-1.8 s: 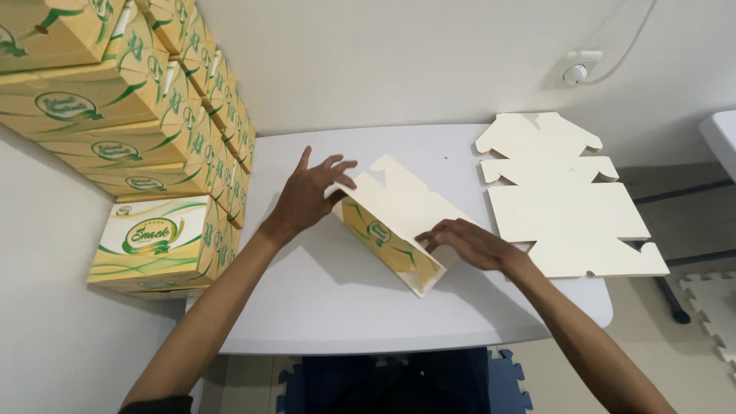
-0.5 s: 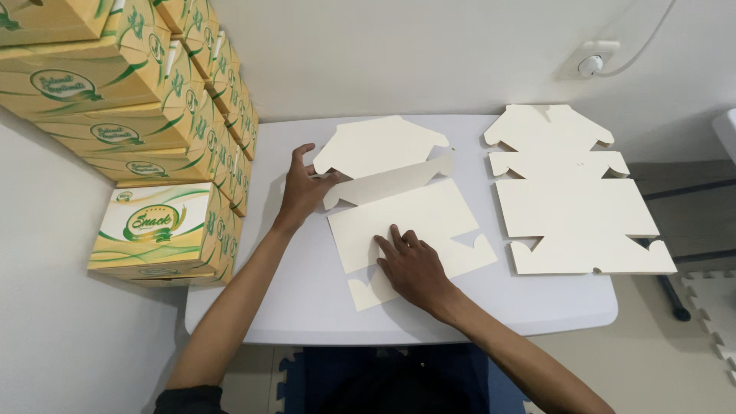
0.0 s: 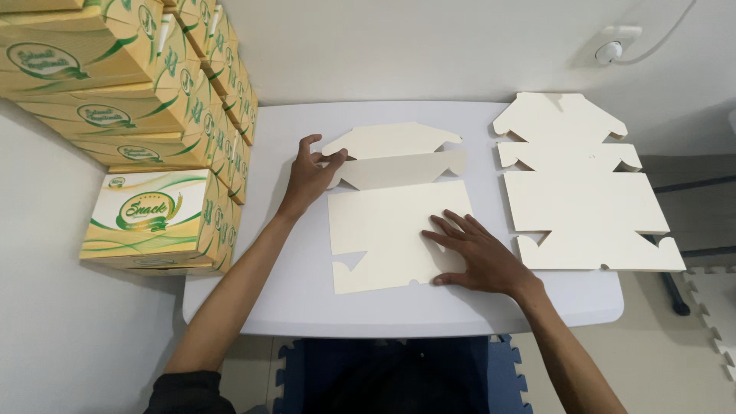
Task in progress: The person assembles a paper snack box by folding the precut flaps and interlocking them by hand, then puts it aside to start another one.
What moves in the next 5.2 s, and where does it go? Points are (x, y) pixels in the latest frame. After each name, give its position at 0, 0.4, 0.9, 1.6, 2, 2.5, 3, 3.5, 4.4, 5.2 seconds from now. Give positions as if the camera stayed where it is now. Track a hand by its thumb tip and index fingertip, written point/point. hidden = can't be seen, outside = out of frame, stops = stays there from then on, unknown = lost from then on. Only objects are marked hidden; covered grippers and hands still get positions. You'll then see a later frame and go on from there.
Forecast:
left hand: (344, 151)/(319, 137) (367, 223)/(362, 188) (374, 273)/(385, 248) (386, 272)/(407, 255) (386, 272)/(406, 259) (386, 274)/(407, 261) (386, 273)/(406, 260) (362, 248)/(371, 229) (356, 247)/(349, 241) (386, 289)/(393, 260)
right hand: (427, 284)/(423, 236) (431, 295)/(435, 234) (454, 286)/(470, 255) (469, 270)/(502, 241) (467, 273)/(473, 245) (431, 279)/(417, 255) (430, 281)/(412, 258) (423, 285)/(414, 260) (407, 283)/(392, 259) (439, 272)/(432, 244)

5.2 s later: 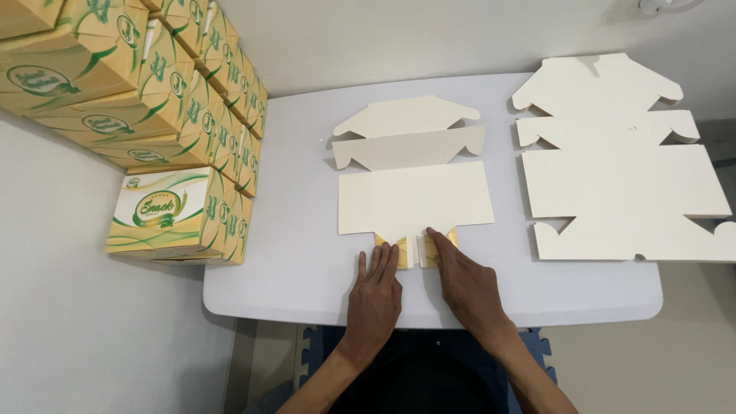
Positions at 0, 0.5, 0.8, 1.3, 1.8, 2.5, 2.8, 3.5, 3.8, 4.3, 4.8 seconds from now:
left hand: (390, 276)/(395, 247) (402, 283)/(404, 248) (397, 277)/(403, 248) (413, 225)/(407, 220) (414, 224)/(417, 198) (350, 249)/(408, 207) (374, 239)/(411, 197) (400, 242)/(432, 192) (399, 245)/(437, 193) (400, 243)/(437, 193) (404, 245)/(418, 173)
right hand: (442, 260)/(434, 231) (440, 266)/(422, 247) (439, 261)/(423, 245) (465, 200)/(473, 179) (477, 188)/(489, 164) (469, 247)/(465, 179) (466, 208)/(486, 168) (469, 196)/(492, 159) (468, 199)/(479, 162) (447, 197)/(445, 166) (420, 202)/(423, 187)

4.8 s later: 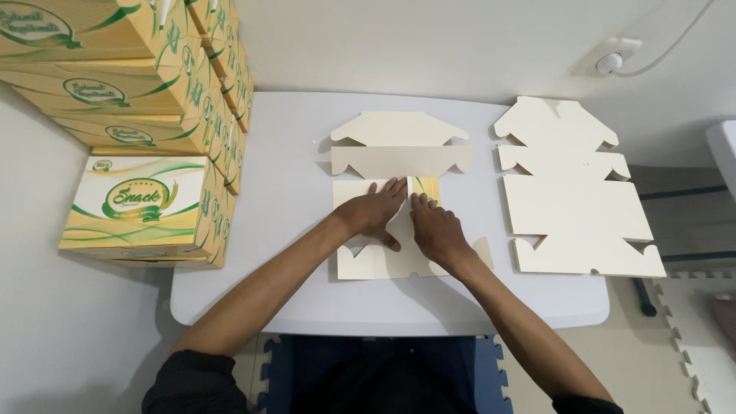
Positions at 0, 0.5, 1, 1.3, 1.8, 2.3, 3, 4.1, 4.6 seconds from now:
cream and yellow precut snack box: (403, 201) (400, 200) (402, 199) (402, 200) (408, 201) (404, 202) (418, 199) stops
left hand: (397, 257)/(411, 187) (397, 255)/(401, 191) (344, 183)/(344, 184) (348, 168)/(340, 173) (370, 165)/(357, 177) (393, 189)/(376, 193) (397, 227)/(401, 193) (382, 247)/(384, 207) (361, 210)/(387, 181)
right hand: (415, 215)/(414, 201) (418, 220)/(410, 191) (422, 219)/(385, 206) (421, 218)/(385, 206) (413, 216)/(378, 208) (417, 219)/(416, 187) (459, 226)/(451, 197) (475, 270)/(482, 222) (390, 313)/(396, 269)

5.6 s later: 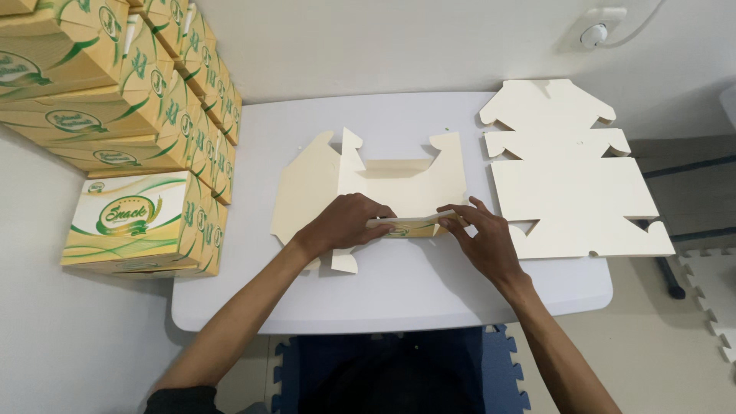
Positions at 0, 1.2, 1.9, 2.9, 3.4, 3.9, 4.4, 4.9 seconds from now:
left hand: (388, 231)/(393, 222) (406, 234)/(401, 224) (404, 236)/(403, 223) (404, 238)/(402, 223) (405, 241)/(405, 223) (339, 267)/(367, 255) (330, 249)/(349, 252) (357, 227)/(366, 227)
right hand: (442, 221)/(437, 211) (428, 224)/(438, 221) (420, 231)/(426, 222) (421, 231)/(421, 226) (418, 229)/(417, 226) (419, 229)/(417, 225) (413, 236)/(410, 231) (412, 250)/(398, 232)

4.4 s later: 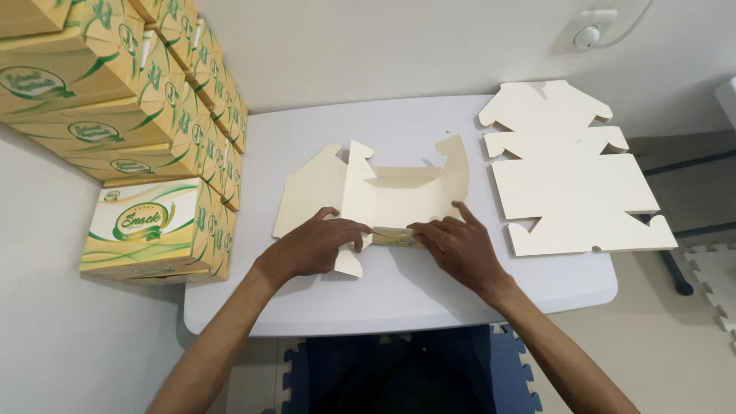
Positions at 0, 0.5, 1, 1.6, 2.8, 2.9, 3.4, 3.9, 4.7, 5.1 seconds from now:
cream and yellow precut snack box: (386, 204) (390, 193) (394, 195) (398, 178) (389, 165) (395, 161) (406, 158) stops
left hand: (337, 251)/(355, 253) (363, 228)/(372, 229) (355, 192)/(353, 199) (339, 167)/(372, 158) (354, 195)/(351, 189) (357, 189)/(352, 184) (362, 182)/(356, 178) (367, 190)/(361, 186) (374, 196)/(363, 179) (370, 194)/(371, 183)
right hand: (417, 236)/(414, 231) (417, 249)/(403, 231) (462, 239)/(429, 210) (420, 199)/(423, 194) (388, 192)/(375, 179) (393, 187)/(381, 174) (398, 190)/(387, 176) (396, 193)/(384, 181) stops

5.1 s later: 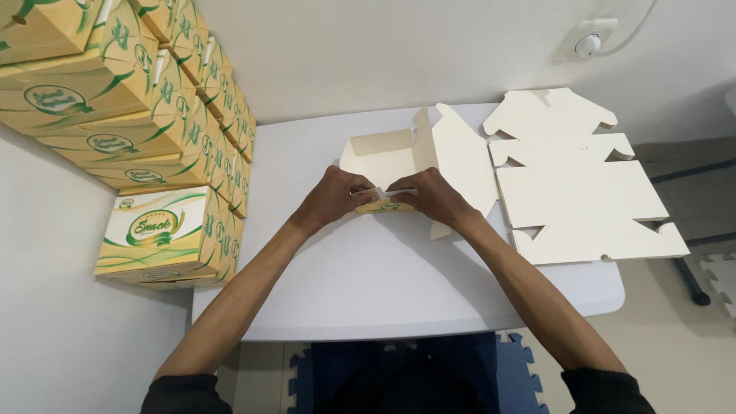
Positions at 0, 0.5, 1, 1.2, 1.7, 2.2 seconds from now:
right hand: (394, 200)/(387, 190) (393, 201)/(386, 192) (399, 199)/(384, 191) (447, 201)/(414, 191) (433, 219)/(426, 216) (418, 194)/(422, 193)

